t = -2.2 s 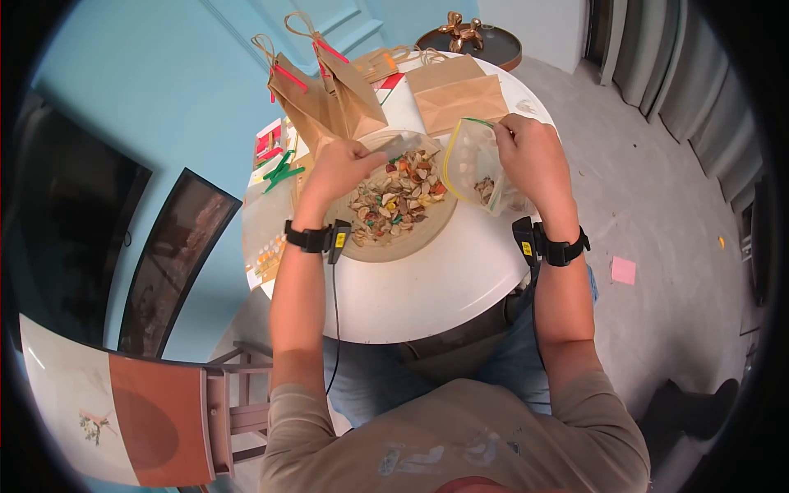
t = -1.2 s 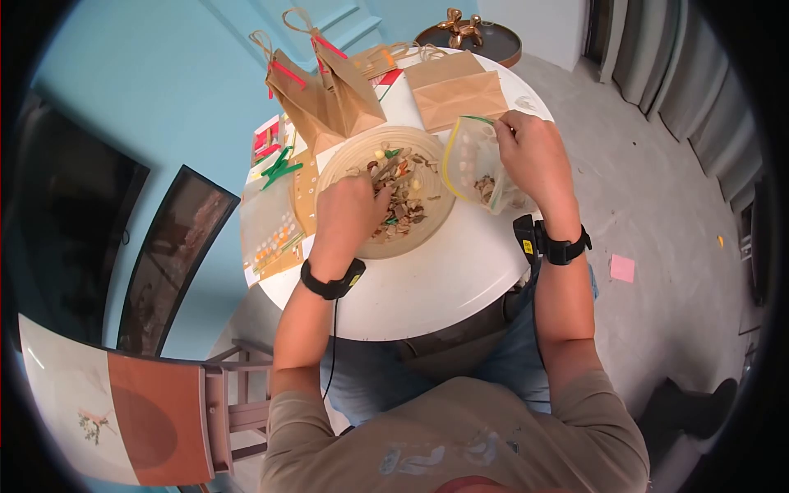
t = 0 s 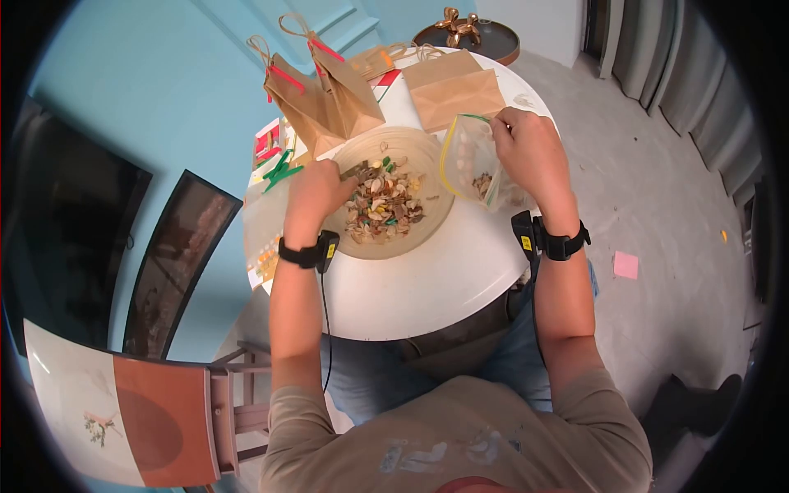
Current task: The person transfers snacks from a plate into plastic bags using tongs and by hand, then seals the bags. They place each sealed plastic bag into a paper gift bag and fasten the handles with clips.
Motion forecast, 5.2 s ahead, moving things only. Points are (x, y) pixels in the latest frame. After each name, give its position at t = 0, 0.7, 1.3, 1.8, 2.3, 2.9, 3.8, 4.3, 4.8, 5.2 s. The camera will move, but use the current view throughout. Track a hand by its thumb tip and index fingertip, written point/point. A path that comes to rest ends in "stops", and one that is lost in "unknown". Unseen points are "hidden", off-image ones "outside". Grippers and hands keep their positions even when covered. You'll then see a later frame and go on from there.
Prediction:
gray tongs: (354, 174) (336, 204) (351, 218) (343, 213) (352, 202) (325, 196) (356, 214) (356, 214) (368, 185) (346, 160)
clear zip bag with orange pattern: (478, 164) (472, 170) (460, 176) stops
left hand: (356, 181)/(335, 184) (336, 216)/(317, 226) (351, 228)/(333, 234) (346, 222)/(332, 233) (346, 217)/(336, 224) (318, 209)/(310, 222) (358, 224)/(342, 232) (352, 224)/(342, 231) (358, 198)/(346, 204) (336, 172)/(325, 185)
right hand: (497, 123)/(501, 133) (488, 128)/(493, 138) (474, 134)/(482, 142) (479, 136)/(485, 145) (476, 135)/(483, 146) (465, 143)/(472, 152) (468, 142)/(475, 153) (470, 143)/(477, 154) (467, 146)/(473, 157) (475, 142)/(481, 153)

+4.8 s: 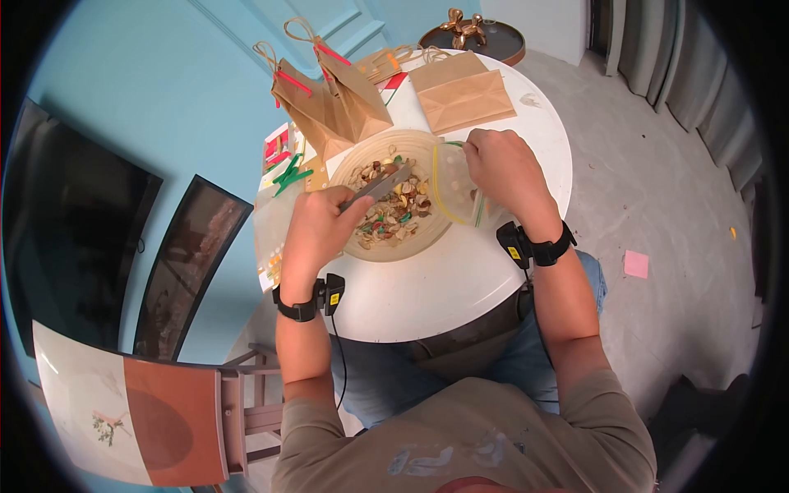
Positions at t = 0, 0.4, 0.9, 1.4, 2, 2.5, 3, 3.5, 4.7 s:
gray tongs: (376, 189) (354, 164) (348, 184) (368, 201) (372, 201) (382, 185) (341, 170) (383, 192) (411, 184)
left hand: (366, 201)/(355, 207) (345, 176)/(333, 189) (339, 188)/(328, 209) (364, 208)/(354, 220) (365, 208)/(357, 218) (365, 196)/(357, 204) (333, 179)/(322, 196) (372, 194)/(363, 205) (394, 195)/(382, 200)

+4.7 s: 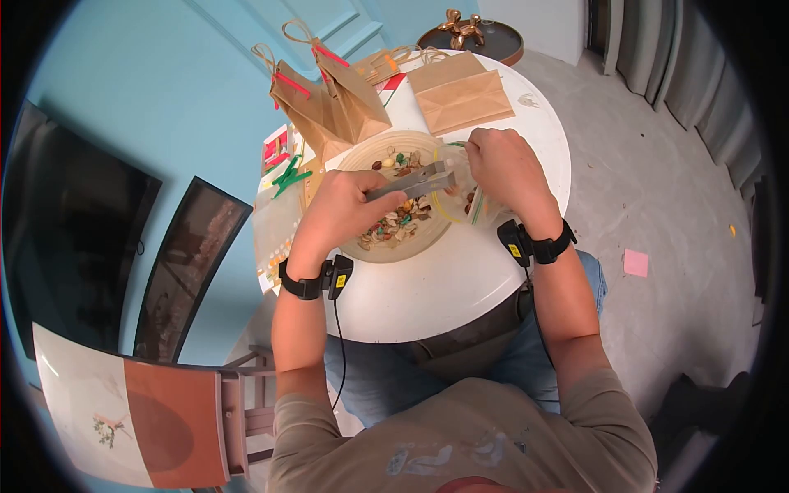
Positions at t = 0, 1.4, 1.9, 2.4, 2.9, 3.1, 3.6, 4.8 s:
gray tongs: (409, 185) (365, 216) (401, 181) (378, 199) (350, 208) (350, 245) (364, 155) (368, 162)
left hand: (393, 196)/(381, 201) (355, 226)/(351, 234) (379, 189)/(372, 196) (372, 214)/(356, 214) (349, 221)/(329, 224) (352, 254)/(335, 252) (365, 163)/(345, 170) (367, 172)/(348, 172)

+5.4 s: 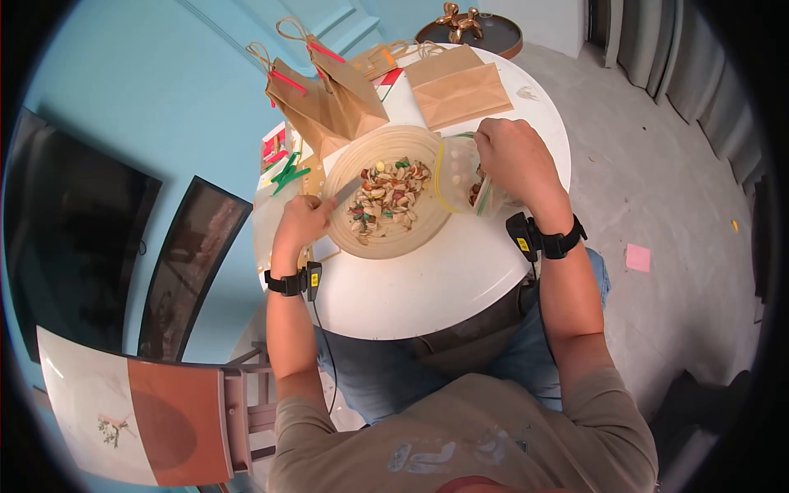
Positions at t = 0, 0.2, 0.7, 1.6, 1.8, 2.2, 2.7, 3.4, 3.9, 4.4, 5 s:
gray tongs: (344, 194) (359, 196) (378, 198) (409, 174) (360, 162) (376, 181) (388, 188) (412, 180) (398, 163) (332, 206) (367, 219)
left hand: (334, 201)/(321, 220) (347, 202)/(338, 221) (373, 207)/(357, 212) (402, 193)/(390, 194) (352, 173)/(341, 186) (366, 185)/(356, 203) (378, 197)/(366, 206) (397, 192)/(383, 200) (396, 168)/(376, 176) (324, 213)/(312, 233) (365, 228)/(348, 236)

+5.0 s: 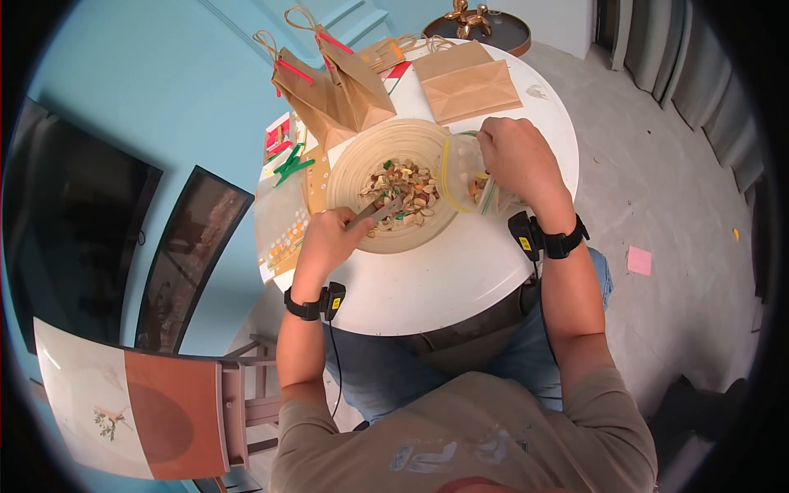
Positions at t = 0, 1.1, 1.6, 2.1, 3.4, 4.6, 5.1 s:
gray tongs: (374, 212) (404, 178) (399, 201) (384, 192) (380, 182) (391, 172) (378, 218)
left hand: (370, 222)/(353, 230) (396, 189)/(379, 198) (410, 212)/(388, 213) (382, 202)/(367, 209) (384, 189)/(359, 195) (382, 188)/(368, 194) (377, 227)/(360, 229)

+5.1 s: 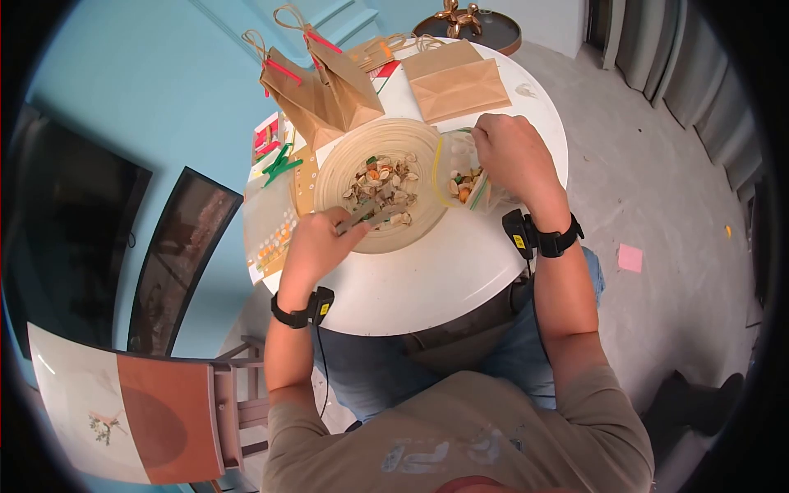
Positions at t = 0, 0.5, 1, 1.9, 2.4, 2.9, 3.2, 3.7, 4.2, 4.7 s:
gray tongs: (365, 218) (362, 207) (400, 174) (330, 189) (300, 202) stops
clear zip bag with orange pattern: (466, 173) (465, 173) (463, 178) (468, 184) (434, 251) (398, 262) (402, 247) (366, 254) (369, 247) (376, 262)
left hand: (365, 227)/(348, 229) (358, 216)/(347, 222) (388, 191)/(372, 192) (340, 203)/(320, 181) (407, 278)/(402, 277) (382, 254)/(368, 258) (352, 245)/(326, 245) (320, 236)/(304, 222) (335, 227)/(321, 206) (359, 243)/(345, 211)
right hand: (481, 132)/(488, 145) (477, 132)/(486, 145) (475, 134)/(483, 146) (481, 125)/(491, 136) (426, 203)/(429, 203) (418, 264)/(380, 203) (413, 230)/(400, 206) (392, 212)/(390, 199) (396, 201)/(402, 198) (401, 233)/(400, 222)

